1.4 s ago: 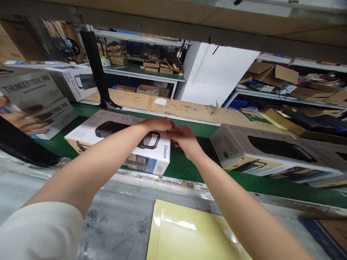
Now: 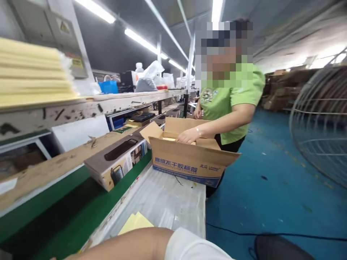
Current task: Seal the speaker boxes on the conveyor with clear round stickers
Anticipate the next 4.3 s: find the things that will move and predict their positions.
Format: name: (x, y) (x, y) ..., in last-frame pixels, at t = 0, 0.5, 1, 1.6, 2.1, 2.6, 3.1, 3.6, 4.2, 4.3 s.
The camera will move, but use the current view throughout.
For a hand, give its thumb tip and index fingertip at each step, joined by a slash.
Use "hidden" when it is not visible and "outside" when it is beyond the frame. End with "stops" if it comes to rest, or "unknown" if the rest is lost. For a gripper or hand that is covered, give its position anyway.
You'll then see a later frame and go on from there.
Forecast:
white speaker box: (118, 159) (118, 159) (118, 159) (118, 159) (118, 159) (118, 159) (118, 159) (118, 159) (110, 168) (109, 169)
clear round sticker: hidden hidden hidden hidden hidden hidden outside (150, 190) (114, 171) (112, 171)

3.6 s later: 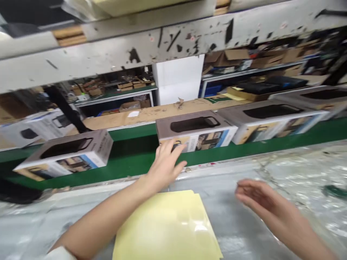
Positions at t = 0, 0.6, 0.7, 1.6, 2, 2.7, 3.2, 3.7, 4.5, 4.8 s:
white speaker box: (195, 131) (192, 131) (191, 131) (184, 132) (184, 137) (175, 139) (175, 139) (175, 139) (170, 135) (166, 134)
clear round sticker: (236, 189) (196, 136) (194, 135) hidden hidden hidden hidden hidden hidden hidden
clear round sticker: hidden hidden hidden hidden hidden hidden hidden (177, 207) (145, 129) (134, 131)
left hand: (185, 162)/(187, 147) (192, 139)/(193, 130) (192, 139)/(193, 130) (188, 141)/(191, 133) (190, 147)/(187, 132) (173, 227)/(172, 207) (173, 227)/(172, 205) (173, 228)/(173, 216) (144, 134)/(144, 131) (142, 136)/(142, 130)
right hand: (238, 186)/(238, 179) (200, 134)/(200, 133) (198, 134)/(196, 134) (195, 122)/(196, 126) (197, 224)/(191, 226) (178, 211)/(178, 215) (180, 211)/(180, 217) (181, 213)/(181, 220) (144, 130)/(147, 125) (134, 130)/(134, 127)

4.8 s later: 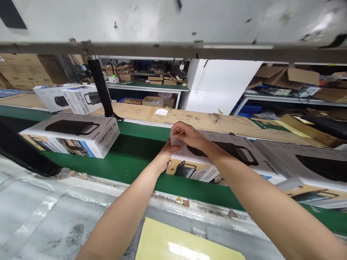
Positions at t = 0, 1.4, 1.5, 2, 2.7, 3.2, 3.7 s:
white speaker box: (222, 159) (217, 176) (217, 176) (217, 176) (217, 176) (208, 156) (192, 163)
clear round sticker: hidden hidden hidden hidden outside outside (198, 134)
right hand: (173, 136)/(173, 131) outside outside outside outside outside (200, 135)/(201, 129)

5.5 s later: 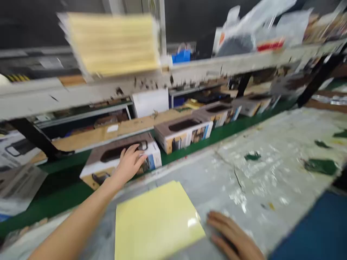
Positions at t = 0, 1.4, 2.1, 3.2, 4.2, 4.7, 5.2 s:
white speaker box: (120, 160) (123, 159) (123, 159) (106, 165) (92, 170) (88, 171) (82, 170)
clear round sticker: hidden (187, 218) (187, 215) (204, 200) (124, 148) (123, 155) hidden
left hand: (144, 159)/(144, 159) (162, 217)/(177, 211) (166, 216)/(178, 206) (146, 148)/(141, 141) (123, 152)/(117, 145) (120, 154)/(120, 145) (123, 157)/(121, 162)
right hand: (216, 234)/(206, 222) (191, 220)/(184, 214) (184, 216)/(183, 215) (208, 192)/(206, 187) (119, 148)/(122, 143) (118, 149)/(119, 151) (152, 174)/(153, 171)

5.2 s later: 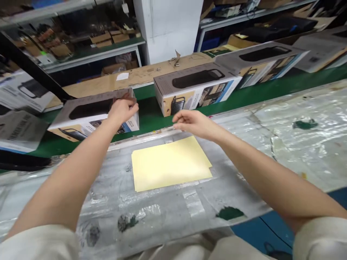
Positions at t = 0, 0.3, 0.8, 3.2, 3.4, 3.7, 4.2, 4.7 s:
white speaker box: (95, 117) (94, 116) (77, 123) stops
clear round sticker: hidden hidden hidden (196, 124) (192, 107) (184, 95) (178, 95) hidden
left hand: (137, 106)/(135, 113) (140, 109)/(134, 117) (192, 175)/(190, 159) unknown
right hand: (172, 127)/(174, 124) (204, 155)/(199, 154) (189, 146)/(188, 150) (199, 123)/(198, 117) (196, 105)/(196, 98) (186, 92)/(184, 87) (181, 94)/(175, 86) (171, 89)/(176, 86)

